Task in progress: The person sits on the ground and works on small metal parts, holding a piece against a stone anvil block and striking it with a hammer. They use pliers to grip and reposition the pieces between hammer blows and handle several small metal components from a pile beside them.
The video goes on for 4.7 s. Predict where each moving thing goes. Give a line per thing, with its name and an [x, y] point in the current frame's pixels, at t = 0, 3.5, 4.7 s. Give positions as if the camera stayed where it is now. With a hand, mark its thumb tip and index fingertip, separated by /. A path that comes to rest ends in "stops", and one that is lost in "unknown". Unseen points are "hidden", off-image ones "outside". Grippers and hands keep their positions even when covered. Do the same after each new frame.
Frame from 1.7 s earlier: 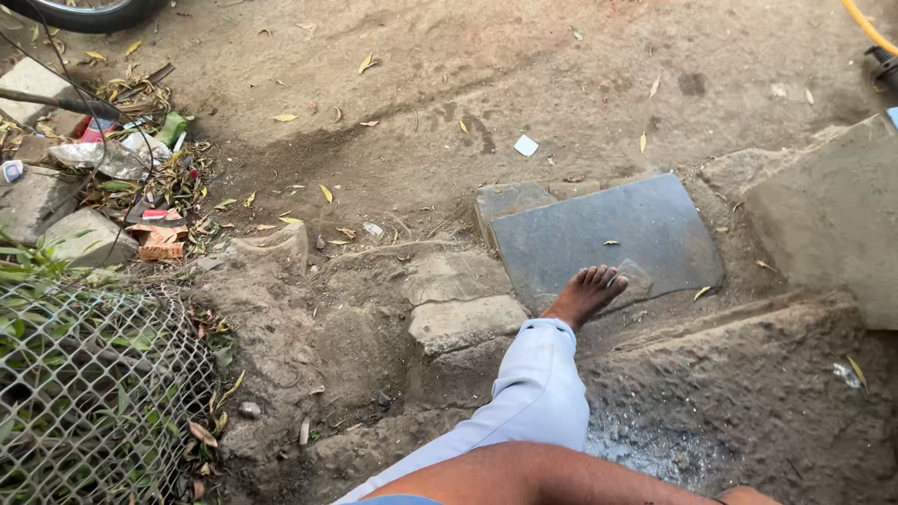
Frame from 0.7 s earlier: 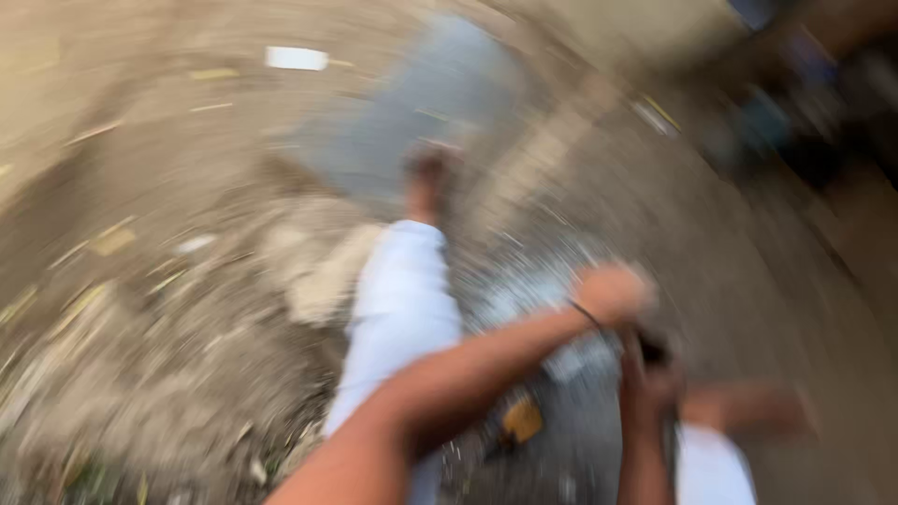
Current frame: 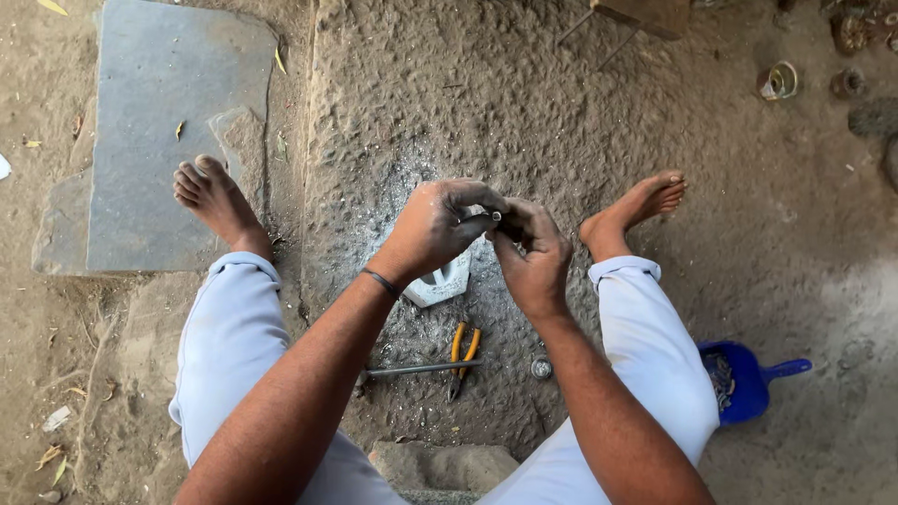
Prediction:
thin pointed metal tool: hidden [566, 442] [682, 213]
small curved metal piece: [495, 216] hidden [461, 164]
left hand: [492, 225]/[499, 208] [435, 226]/[425, 215] [452, 161]/[473, 167]
right hand: [494, 229]/[506, 203] [557, 435]/[564, 436] [646, 231]/[643, 217]

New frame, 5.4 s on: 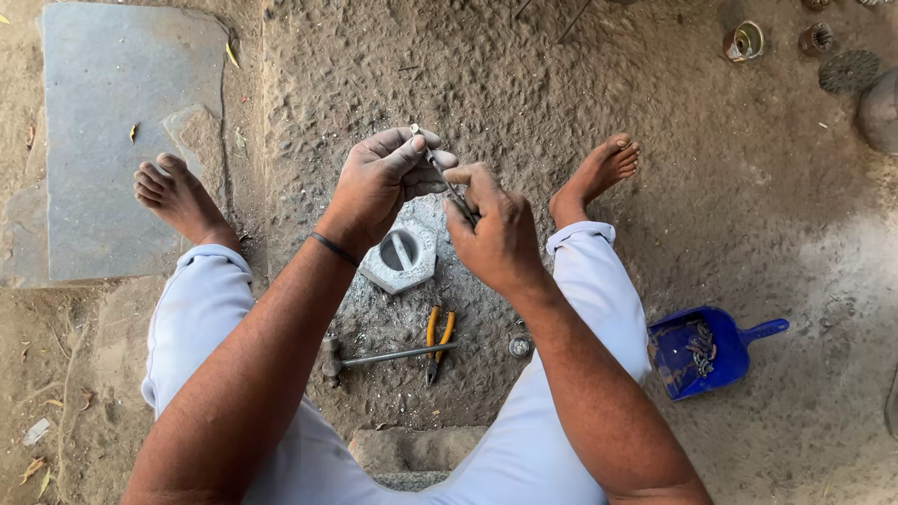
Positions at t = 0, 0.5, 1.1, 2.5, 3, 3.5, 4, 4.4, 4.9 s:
thin pointed metal tool: [448, 185] [444, 171] [477, 186] hidden hidden hidden [502, 184] [512, 207] [481, 181]
small curved metal piece: [418, 133] [420, 128] [421, 130] hidden hidden hidden hidden [490, 175] [454, 164]
right hand: [450, 205]/[454, 177] [454, 188]/[454, 182] [455, 183]/[458, 169] unknown

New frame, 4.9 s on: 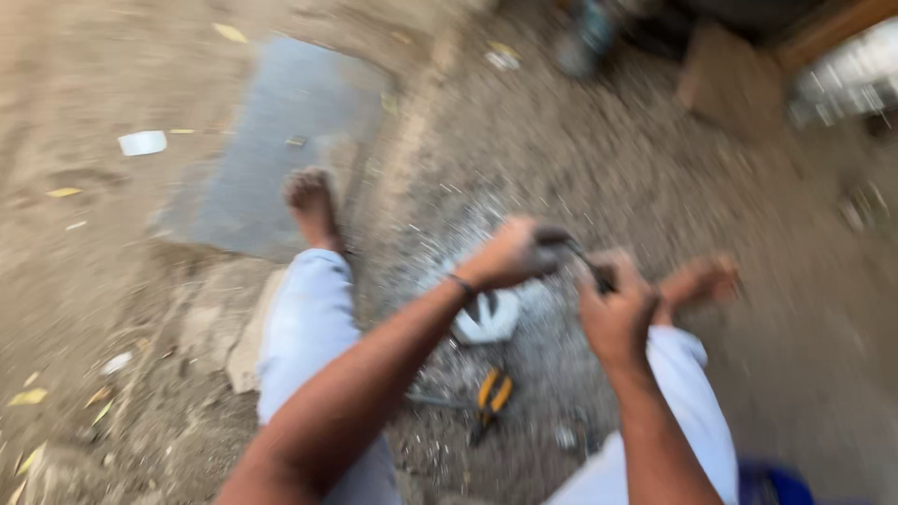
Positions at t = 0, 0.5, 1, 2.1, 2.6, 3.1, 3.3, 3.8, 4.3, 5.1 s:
thin pointed metal tool: [591, 267] [621, 270] [614, 269] [618, 266] [562, 272] [582, 272] [543, 267] [478, 326] [458, 356] [466, 369]
small curved metal piece: [567, 244] [559, 244] [565, 251] [556, 259] [520, 255] [516, 250] [515, 255] [535, 242] [519, 246] [503, 265]
left hand: [565, 255]/[571, 240] [558, 250]/[561, 252] [562, 261]/[567, 258] [553, 267]/[553, 255] [516, 260]/[514, 255] [516, 258]/[510, 255] [514, 260]/[509, 258] [526, 232]/[530, 234] [511, 243]/[515, 239] [490, 264]/[494, 264]
right hand: [580, 266]/[591, 266] [582, 272]/[585, 254] [573, 273]/[575, 268] [575, 264]/[580, 268] [531, 280]/[540, 267] [552, 267]/[552, 264] [523, 283]/[531, 291] [474, 352]/[480, 345] [457, 380]/[464, 364] [447, 410]/[452, 412]

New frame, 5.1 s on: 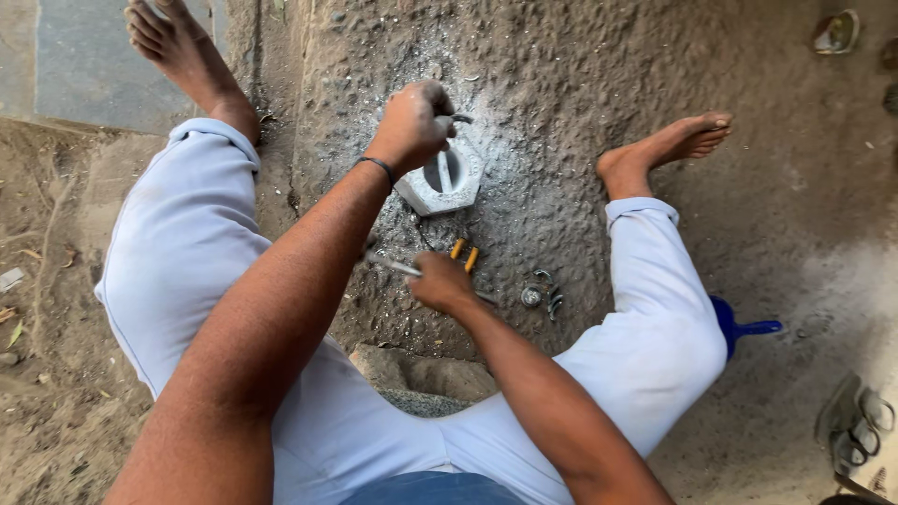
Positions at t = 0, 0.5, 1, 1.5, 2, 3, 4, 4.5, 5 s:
small metal-handled hammer: [408, 269] [547, 186] [486, 187] [488, 177] [510, 170] [486, 176] [470, 189] [477, 189] [486, 185]
small curved metal piece: [460, 119] [447, 169] [444, 178] [449, 176] stops
left hand: [445, 119]/[450, 119] [435, 171]/[440, 167] [434, 181]/[433, 176] stops
right hand: [412, 283]/[418, 284] [512, 203]/[508, 226] [473, 213]/[467, 237] [475, 205]/[469, 226] [492, 199]/[484, 221] [472, 202]/[470, 227] [466, 208]/[464, 230] [470, 207]/[470, 233] [477, 209]/[476, 232]

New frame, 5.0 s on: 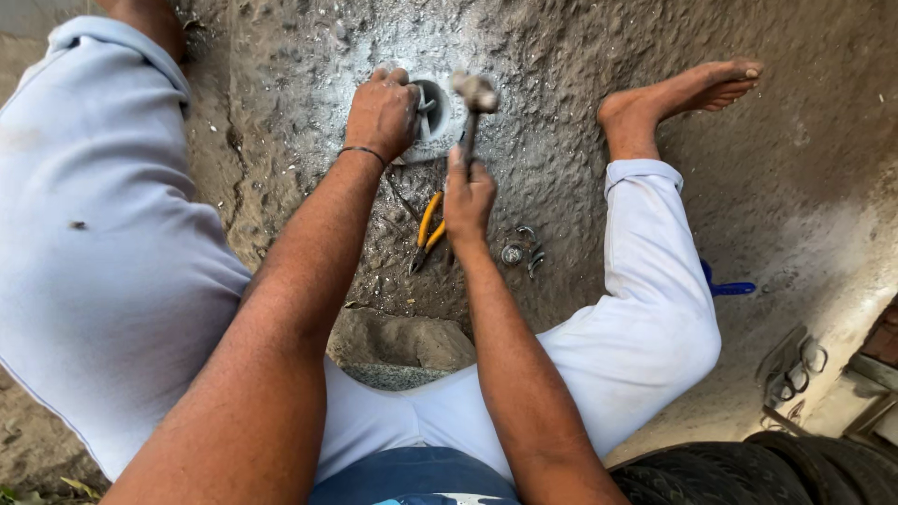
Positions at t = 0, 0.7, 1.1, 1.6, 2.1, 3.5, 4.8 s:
small metal-handled hammer: [469, 135] [451, 149] [443, 152] [453, 145] [438, 155] [464, 138] [446, 105]
small curved metal piece: [425, 105] [427, 112] [428, 111] [430, 111] hidden hidden [397, 91]
left hand: [412, 114]/[408, 108] [416, 110]/[412, 106] [419, 110]/[411, 112] [419, 112]/[409, 113] [412, 115]/[412, 110] [414, 114]/[418, 105] [393, 103]/[384, 95]
right hand: [457, 157]/[455, 183] [444, 163]/[440, 187] [438, 164]/[438, 185] [447, 160]/[446, 186] [430, 171]/[430, 194] [454, 152]/[451, 184] [447, 121]/[439, 152]

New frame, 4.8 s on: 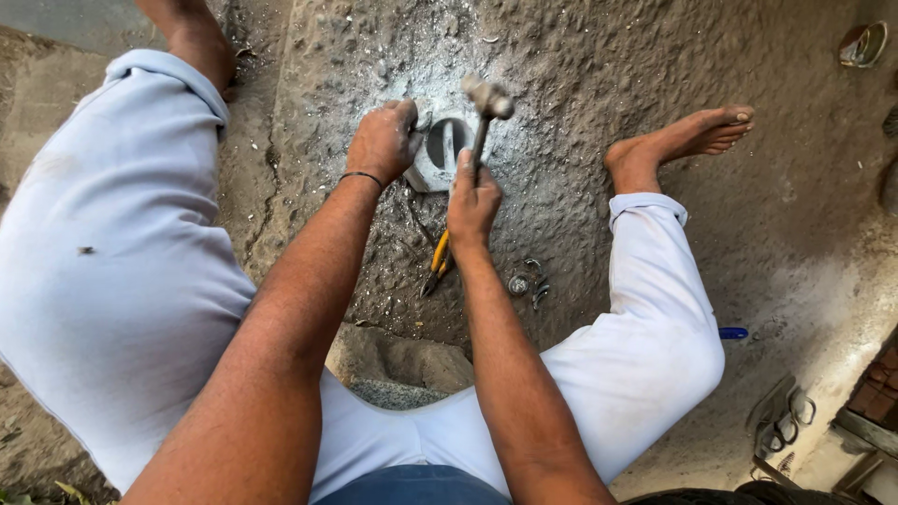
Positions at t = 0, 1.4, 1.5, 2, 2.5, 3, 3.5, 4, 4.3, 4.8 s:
small metal-handled hammer: [478, 142] [456, 161] [471, 152] [442, 188] [412, 277] stops
small curved metal piece: [422, 125] [420, 122] [422, 120] [424, 115] [458, 137] [487, 137] hidden hidden hidden hidden
left hand: [417, 135]/[409, 127] [418, 136]/[411, 117] [420, 133]/[412, 114] [418, 118]/[416, 115] [455, 139]/[446, 126] [477, 137]/[477, 124] [441, 93]/[437, 81] [548, 59]/[540, 53] [565, 66]/[564, 64] [596, 18]/[603, 11]
right hand: [469, 156]/[457, 184] [446, 177]/[443, 200] [457, 167]/[451, 194] [423, 208]/[426, 231] [469, 174]/[489, 162] [483, 144]/[491, 129] [464, 161]/[467, 153] [463, 164]/[472, 162] [464, 171]/[476, 169] [508, 135]/[512, 125]

